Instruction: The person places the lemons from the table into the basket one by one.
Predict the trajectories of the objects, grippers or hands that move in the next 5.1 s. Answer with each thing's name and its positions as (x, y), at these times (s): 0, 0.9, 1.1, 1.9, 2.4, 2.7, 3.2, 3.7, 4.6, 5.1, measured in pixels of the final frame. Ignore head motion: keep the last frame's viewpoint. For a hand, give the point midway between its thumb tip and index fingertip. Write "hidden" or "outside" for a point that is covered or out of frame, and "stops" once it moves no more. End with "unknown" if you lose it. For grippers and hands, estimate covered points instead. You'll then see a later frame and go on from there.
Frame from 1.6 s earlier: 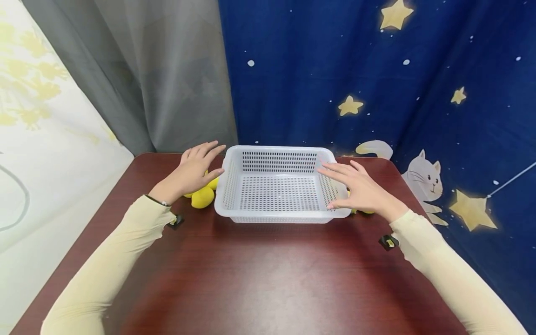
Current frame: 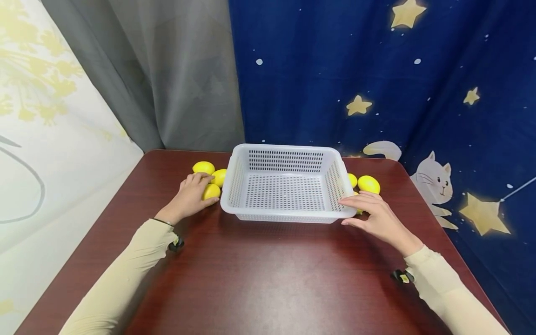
yellow lemon: (210, 193) (210, 193) (210, 194) (209, 189) (205, 177) (206, 175) (212, 163) (228, 152) (273, 145) (296, 148)
left hand: (210, 188) (210, 193) (210, 194) (208, 188) (205, 177) (205, 174) (212, 163) (228, 152) (273, 146) (296, 149)

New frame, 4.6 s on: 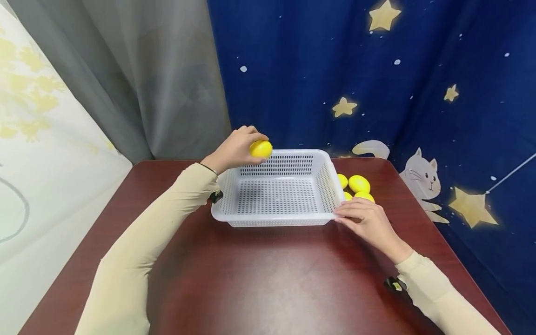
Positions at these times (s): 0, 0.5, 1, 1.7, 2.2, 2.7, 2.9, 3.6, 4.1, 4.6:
yellow lemon: (260, 150) (284, 152) (301, 156) (309, 163) (312, 171) (312, 174) (311, 174) (310, 177) stops
left hand: (262, 151) (284, 153) (300, 157) (308, 163) (310, 170) (310, 173) (310, 174) (309, 177) (308, 177) (301, 169)

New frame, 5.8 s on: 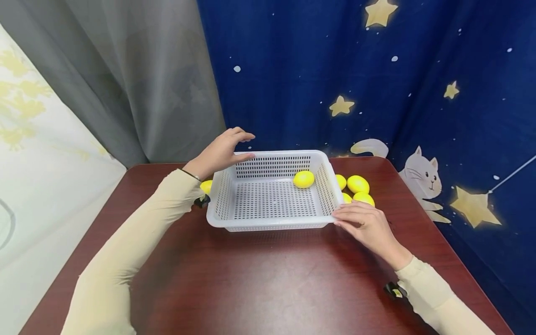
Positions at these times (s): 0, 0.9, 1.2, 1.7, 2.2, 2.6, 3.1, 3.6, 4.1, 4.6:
yellow lemon: (208, 188) (208, 188) (208, 188) (208, 188) (206, 189) (206, 188) (205, 187) (204, 186) (203, 181) (202, 172)
left hand: (249, 147) (207, 158) (203, 168) (205, 179) (208, 184) (207, 187) (204, 187) (203, 186) (202, 181) (199, 172)

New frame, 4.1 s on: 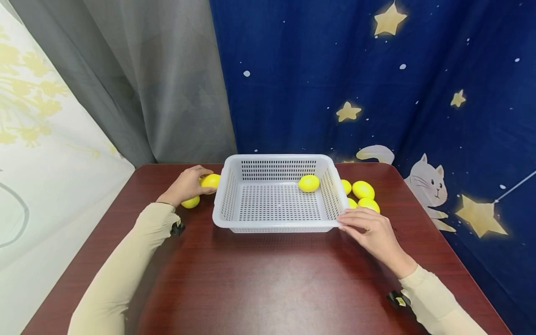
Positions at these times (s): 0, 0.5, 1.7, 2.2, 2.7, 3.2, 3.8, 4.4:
yellow lemon: (211, 182) (210, 174) (224, 152) (241, 146) (260, 147) (277, 155) (284, 166) (289, 175)
left hand: (209, 182) (206, 173) (221, 152) (239, 146) (258, 146) (275, 155) (283, 165) (287, 174)

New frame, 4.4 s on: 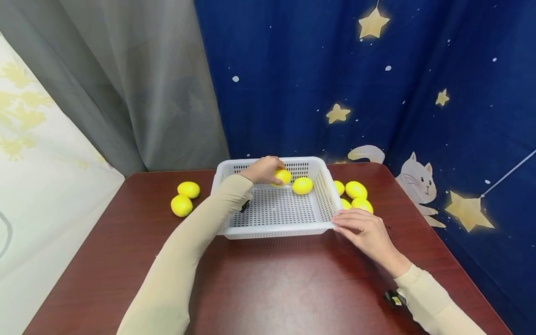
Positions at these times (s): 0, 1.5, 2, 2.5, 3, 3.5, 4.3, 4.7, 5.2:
left hand: (280, 177) (282, 186) (281, 182) (274, 177) (244, 165) (207, 167) (178, 196) (177, 202) (177, 203)

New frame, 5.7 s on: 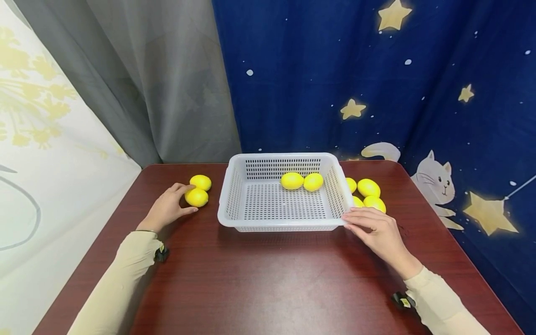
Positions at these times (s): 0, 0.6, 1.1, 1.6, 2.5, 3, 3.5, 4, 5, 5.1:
yellow lemon: (196, 197) (196, 198) (196, 198) (197, 193) (213, 171) (230, 164) (248, 159) (268, 156) (308, 166) (311, 169)
left hand: (189, 199) (192, 200) (191, 200) (192, 195) (209, 172) (227, 165) (246, 159) (267, 157) (308, 167) (311, 169)

